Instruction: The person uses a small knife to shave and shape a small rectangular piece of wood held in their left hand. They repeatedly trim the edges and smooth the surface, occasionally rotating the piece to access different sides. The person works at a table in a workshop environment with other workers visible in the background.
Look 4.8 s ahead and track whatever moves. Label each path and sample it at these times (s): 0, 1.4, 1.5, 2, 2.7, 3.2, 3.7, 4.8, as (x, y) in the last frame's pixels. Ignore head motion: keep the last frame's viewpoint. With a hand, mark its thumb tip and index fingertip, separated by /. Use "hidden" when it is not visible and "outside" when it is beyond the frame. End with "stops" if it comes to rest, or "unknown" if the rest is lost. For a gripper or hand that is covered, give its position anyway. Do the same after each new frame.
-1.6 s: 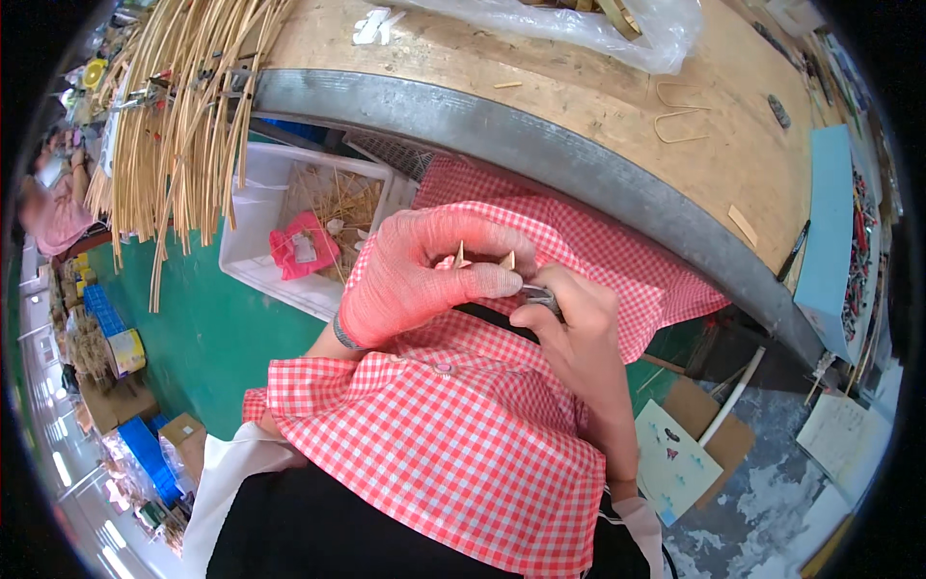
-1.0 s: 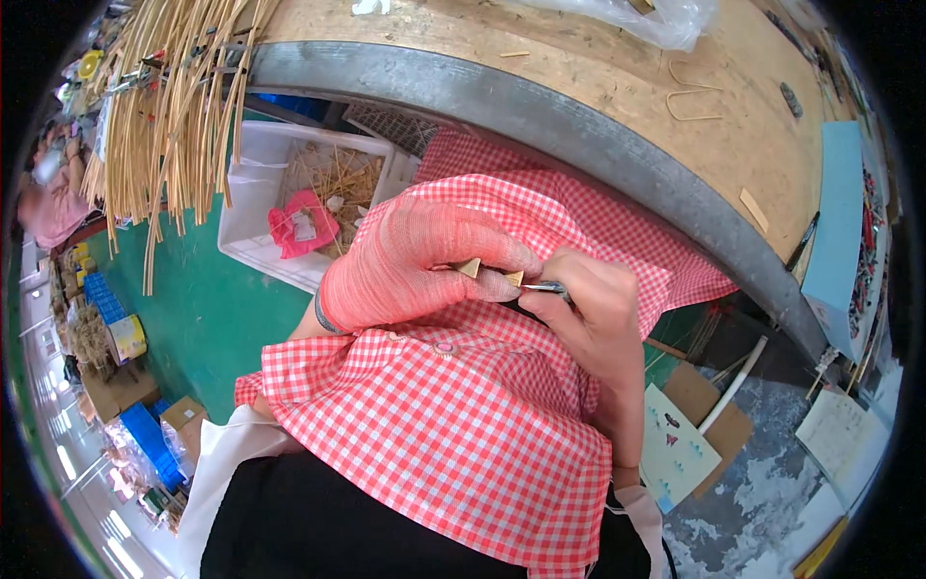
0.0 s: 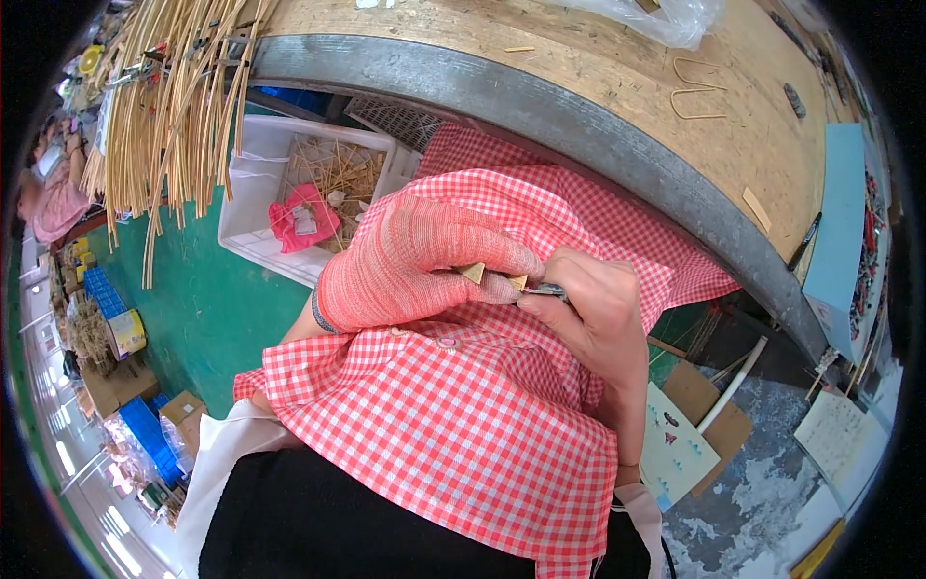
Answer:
U-shaped bamboo piece: (495, 276) (525, 260) (530, 270) (557, 252) (562, 236) (545, 216) (564, 209) (552, 278)
small knife with gray handle: (550, 291) (600, 286) (599, 291) (567, 294) (548, 281) (569, 259) (576, 264) (610, 295)
left hand: (498, 299)/(523, 270) (515, 309)/(526, 257) (505, 313)/(511, 268) (518, 300)/(520, 258) (516, 282)/(544, 221) (546, 228)/(533, 225) (559, 222)/(562, 213) (507, 300)/(512, 277)
right hand: (512, 306)/(555, 297) (546, 310)/(574, 288) (552, 312)/(580, 290) (518, 319)/(537, 291) (511, 299)/(531, 282) (523, 270)/(563, 265) (525, 260)/(545, 236) (592, 300)/(602, 286)

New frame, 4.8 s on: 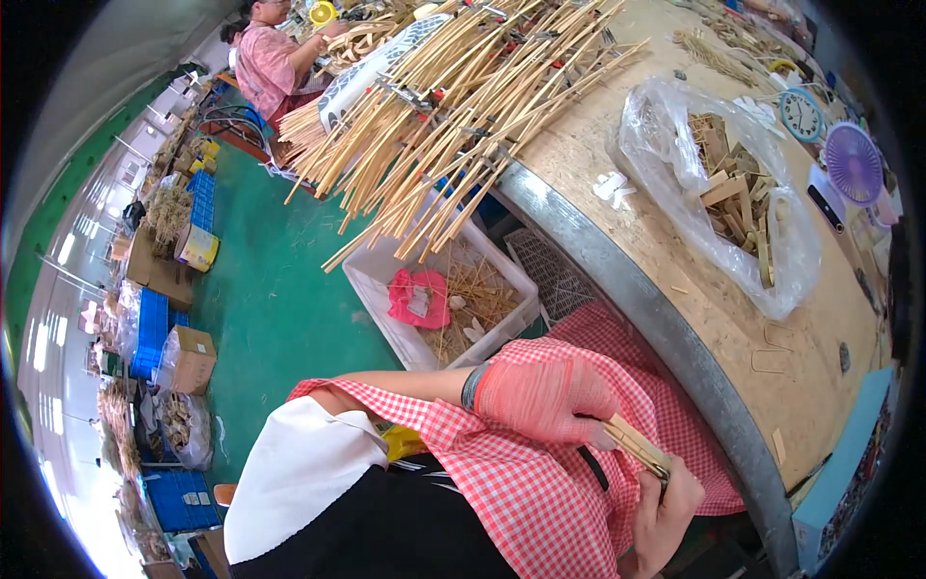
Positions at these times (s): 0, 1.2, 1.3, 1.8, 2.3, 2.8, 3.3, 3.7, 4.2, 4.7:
U-shaped bamboo piece: (637, 446) (659, 453) (659, 453) (667, 409) (641, 457) (634, 435) (624, 413) (605, 432) (598, 441) (594, 447)
small knife with gray handle: (658, 473) (639, 471) (633, 473) (668, 461) (689, 442) (671, 453) (653, 454) (631, 459) (624, 463) (619, 464)
thin U-shaped bamboo strip: hidden (660, 463) (659, 466) (681, 391) (652, 430) (754, 365) stops
left hand: (606, 449)/(610, 437) (615, 468)/(632, 443) (613, 470)/(631, 445) (631, 411)/(631, 400) (611, 441)/(608, 434) (607, 414)/(606, 406) (639, 401)/(654, 370) (607, 451)/(629, 435) (592, 451)/(619, 440) (585, 450)/(609, 439)
right hand: (646, 472)/(655, 466) (609, 467)/(619, 447) (595, 471)/(613, 443) (654, 443)/(655, 446) (679, 428)/(674, 434) (665, 431)/(652, 430) (622, 434)/(625, 428) (599, 458)/(625, 455) (597, 460)/(624, 466) (591, 459)/(622, 469)

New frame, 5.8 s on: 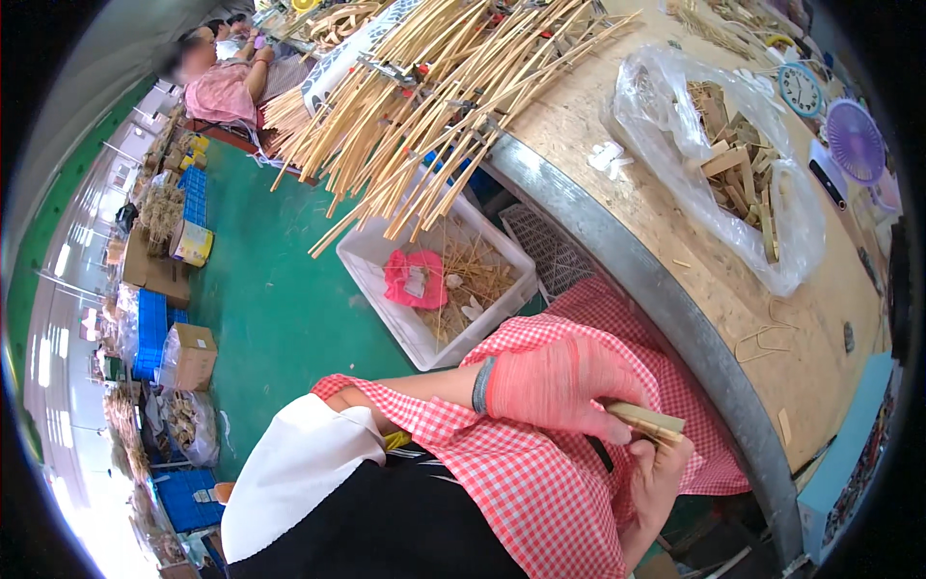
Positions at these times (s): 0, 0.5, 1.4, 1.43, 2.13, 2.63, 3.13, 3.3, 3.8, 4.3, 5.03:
U-shaped bamboo piece: (645, 421) (667, 421) (652, 389) (650, 392) (658, 417) (669, 364) (637, 432) (637, 415) (625, 419) (622, 399) (606, 428)
small knife with gray handle: (645, 440) (642, 440) (662, 431) (662, 434) (637, 431) (644, 436) (685, 427) (699, 440) (660, 429) (646, 440) (632, 450)
thin U-shaped bamboo strip: hidden hidden hidden hidden (663, 436) (663, 401) (655, 406) (686, 384) (755, 368) stops
left hand: (616, 442)/(632, 416) (623, 440)/(641, 415) (634, 403)/(641, 385) (628, 400)/(635, 378) (618, 433)/(638, 406) (627, 383)/(622, 376) (611, 413)/(604, 407) (616, 397)/(612, 390) (622, 385)/(620, 373) (624, 421)/(640, 405) (602, 436)/(629, 428)
right hand: (625, 439)/(637, 428) (615, 438)/(623, 425) (634, 418)/(639, 413) (638, 420)/(642, 417) (606, 432)/(617, 402) (619, 430)/(627, 426) (669, 408)/(665, 424) (720, 397)/(707, 403) (627, 423)/(626, 426) (608, 437)/(634, 425) (601, 447)/(629, 447)

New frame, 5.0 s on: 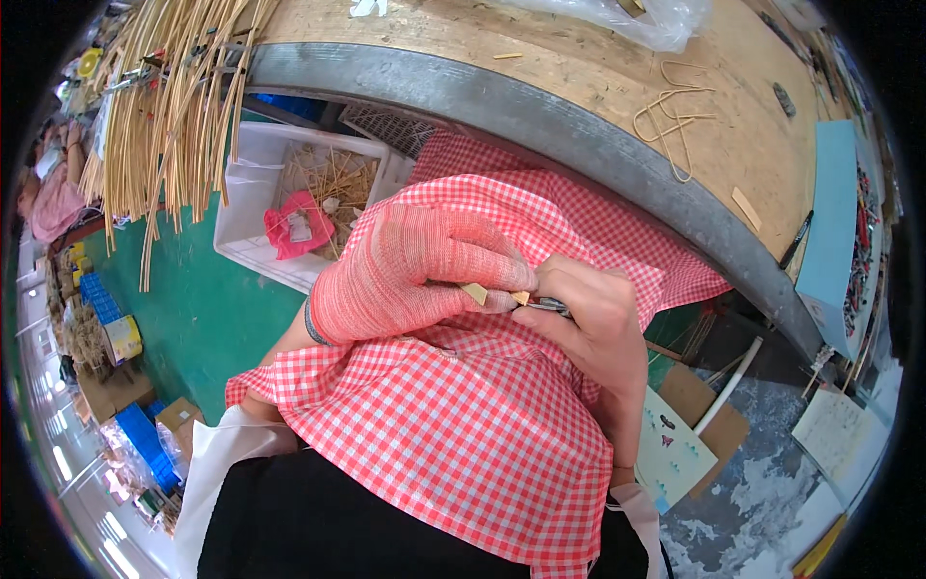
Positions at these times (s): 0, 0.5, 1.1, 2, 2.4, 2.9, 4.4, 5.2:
U-shaped bamboo piece: (495, 295) (495, 296) (495, 320) (523, 273) (516, 273) (528, 282) (529, 223) (580, 250)
small knife with gray handle: (550, 305) (549, 308) (543, 320) (574, 302) (588, 294) (542, 304) (560, 267) (568, 260)
left hand: (496, 307)/(524, 283) (492, 307)/(521, 279) (484, 323)/(516, 300) (491, 305)/(501, 270) (490, 305)/(498, 275) (501, 320)/(501, 285) (523, 243)/(532, 235) (524, 276)/(536, 249)
right hand: (505, 319)/(546, 302) (505, 321)/(544, 304) (496, 343)/(539, 320) (509, 306)/(544, 283) (531, 325)/(569, 285) (500, 338)/(521, 297) (511, 270)/(522, 257) (543, 265)/(539, 256)

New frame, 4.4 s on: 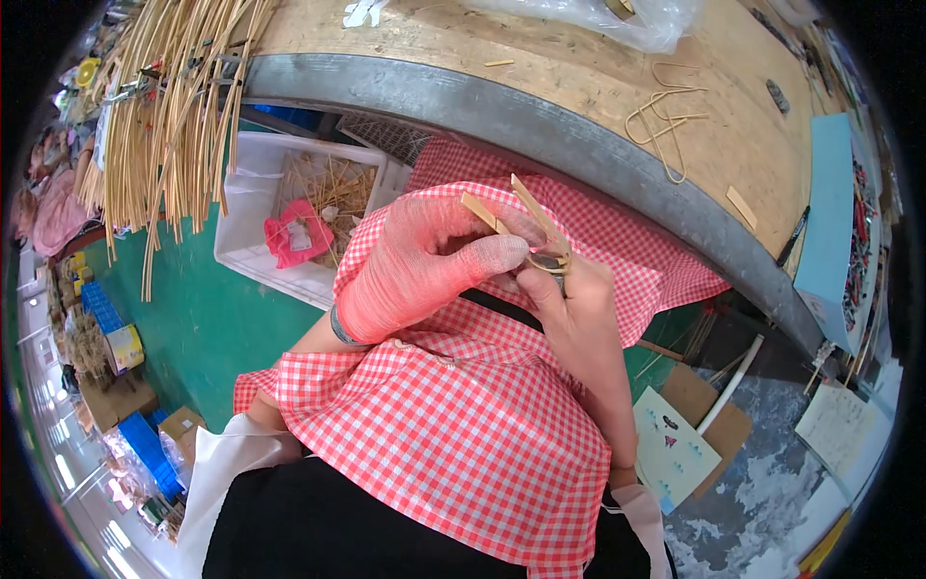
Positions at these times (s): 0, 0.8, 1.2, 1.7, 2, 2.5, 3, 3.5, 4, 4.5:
U-shaped bamboo piece: (524, 229) (574, 254) (570, 251) (545, 281) (548, 287) (541, 278) (539, 278) (537, 277) (539, 281) (543, 269)
small knife with gray handle: (556, 271) (564, 264) (539, 316) (636, 267) (631, 262) (638, 270) (650, 268) (649, 272) (645, 259) (608, 259)
thin U-shaped bamboo strip: hidden hidden hidden (590, 235) (590, 233) (594, 218) hidden hidden hidden (643, 162)
left hand: (517, 248)/(527, 241) (519, 281)/(532, 253) (528, 287)/(535, 263) (525, 277)/(521, 263) (525, 280)/(526, 267) (520, 260)/(521, 251) (518, 259)/(521, 246) (520, 260)/(520, 248) (522, 264)/(522, 255) (506, 257)/(507, 242)
right hand: (507, 275)/(519, 262) (539, 269)/(536, 261) (543, 278)/(528, 293) (619, 226)/(621, 235) (609, 226)/(613, 229) (632, 217)/(635, 232) (682, 200)/(675, 182) (670, 208)/(666, 172) (659, 205)/(655, 173) (576, 238)/(569, 238)

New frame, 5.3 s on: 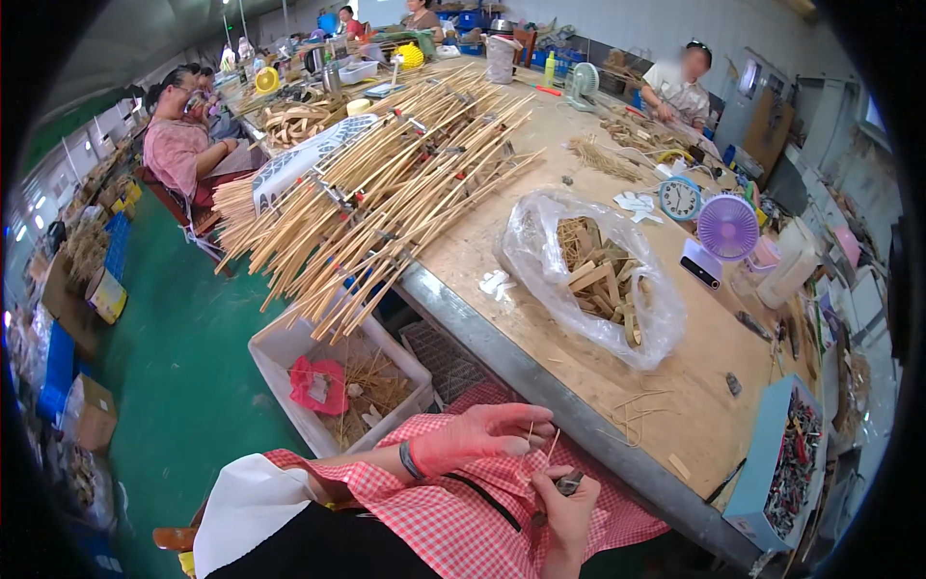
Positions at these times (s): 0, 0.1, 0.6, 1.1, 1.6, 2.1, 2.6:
U-shaped bamboo piece: (538, 452) (532, 454) (517, 450) (502, 446) (503, 480) (500, 486) (494, 495)
small knife with gray handle: (561, 489) (555, 489) (541, 490) (542, 488) (530, 496) (526, 500) (516, 505)
left hand: (527, 448)/(547, 417) (533, 453)/(552, 431) (537, 464)/(549, 455) (513, 466)/(522, 455) (496, 486)/(520, 478) (486, 489)/(515, 481) (476, 495)/(508, 489)
right hand: (534, 476)/(535, 478) (526, 475)/(528, 476) (509, 477)/(515, 478) (515, 487)/(526, 481) (503, 497)/(525, 496) (501, 500)/(521, 498) (494, 508)/(515, 507)

